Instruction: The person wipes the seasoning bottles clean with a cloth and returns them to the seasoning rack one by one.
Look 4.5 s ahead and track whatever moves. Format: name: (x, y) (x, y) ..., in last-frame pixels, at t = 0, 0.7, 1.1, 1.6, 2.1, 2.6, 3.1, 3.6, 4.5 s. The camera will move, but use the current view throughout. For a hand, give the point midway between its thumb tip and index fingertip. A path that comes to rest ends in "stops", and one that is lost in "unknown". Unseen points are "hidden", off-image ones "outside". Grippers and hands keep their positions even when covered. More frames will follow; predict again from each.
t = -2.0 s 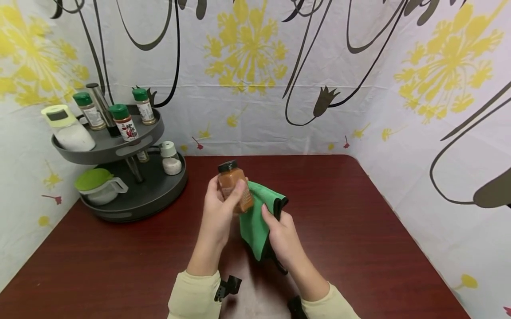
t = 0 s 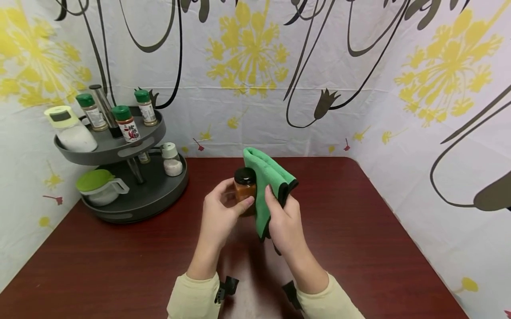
green cloth with black trim: (267, 186) (258, 213) (269, 186) (259, 216) (273, 184) (261, 218) (275, 188) (261, 220) (264, 215)
right hand: (267, 184) (258, 205) (268, 184) (259, 208) (274, 184) (261, 210) (275, 190) (261, 211) (263, 208)

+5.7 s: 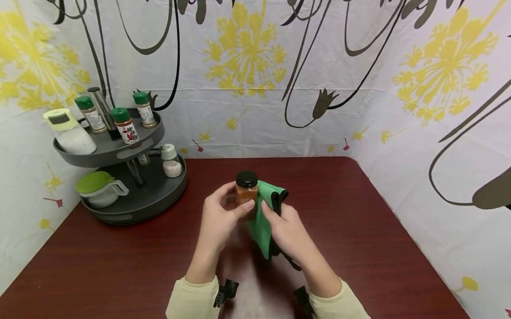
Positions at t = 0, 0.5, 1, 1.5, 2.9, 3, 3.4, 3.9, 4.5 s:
green cloth with black trim: (266, 215) (270, 193) (265, 211) (270, 196) (257, 222) (258, 225) (267, 211) (268, 203) (276, 187)
left hand: (252, 191) (254, 193) (252, 191) (254, 190) (242, 183) (239, 182) (253, 190) (252, 190) (257, 194)
right hand: (264, 206) (270, 196) (264, 206) (265, 202) (260, 221) (261, 221) (268, 201) (266, 205) (277, 191)

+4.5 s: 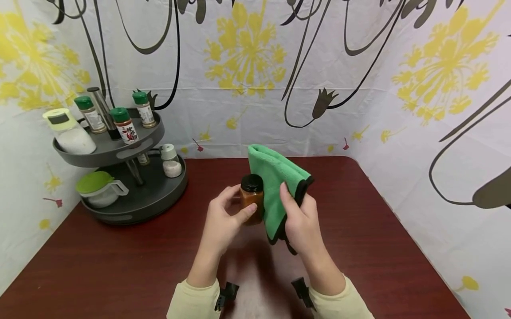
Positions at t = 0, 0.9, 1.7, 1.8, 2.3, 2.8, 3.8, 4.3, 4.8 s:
orange spice bottle with black cap: (252, 198) (249, 197) (249, 197) (249, 198) (250, 195) (253, 199) (241, 187) (233, 183) (233, 184)
green cloth with black trim: (275, 186) (275, 187) (276, 189) (276, 191) (267, 217) (276, 193) (271, 221) (265, 215) (269, 219)
left hand: (257, 193) (256, 197) (256, 198) (256, 198) (255, 195) (259, 198) (246, 184) (239, 178) (237, 180)
right hand: (277, 191) (274, 193) (277, 192) (276, 195) (268, 206) (278, 196) (284, 204) (266, 210) (284, 192)

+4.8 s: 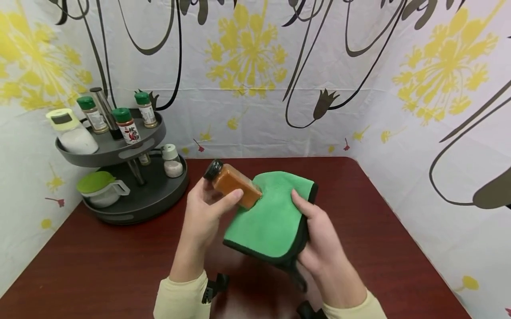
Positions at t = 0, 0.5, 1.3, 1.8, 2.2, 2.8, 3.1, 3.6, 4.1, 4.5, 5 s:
orange spice bottle with black cap: (235, 184) (226, 185) (249, 196) (242, 194) (254, 198) (245, 194) (232, 192) (165, 186) (153, 183) stops
green cloth with black trim: (271, 219) (265, 216) (273, 208) (264, 219) (276, 196) (271, 214) (276, 214) (285, 212) stops
left hand: (239, 181) (229, 177) (255, 192) (248, 187) (258, 195) (250, 190) (235, 189) (166, 179) (157, 183) (156, 183) (161, 180)
right hand: (286, 192) (268, 208) (273, 196) (267, 204) (275, 194) (269, 211) (277, 207) (288, 198) (288, 199) (286, 201) (287, 204)

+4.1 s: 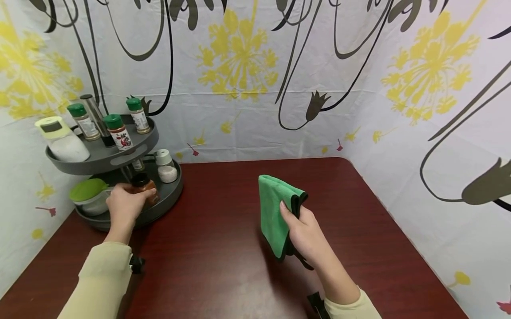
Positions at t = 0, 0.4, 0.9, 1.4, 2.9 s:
green cloth with black trim: (279, 214) (277, 216) (278, 218) (278, 217) (242, 182)
left hand: (151, 189) (149, 189) (155, 185) (149, 185) (214, 196)
right hand: (282, 201) (280, 203) (281, 206) (282, 205) (253, 168)

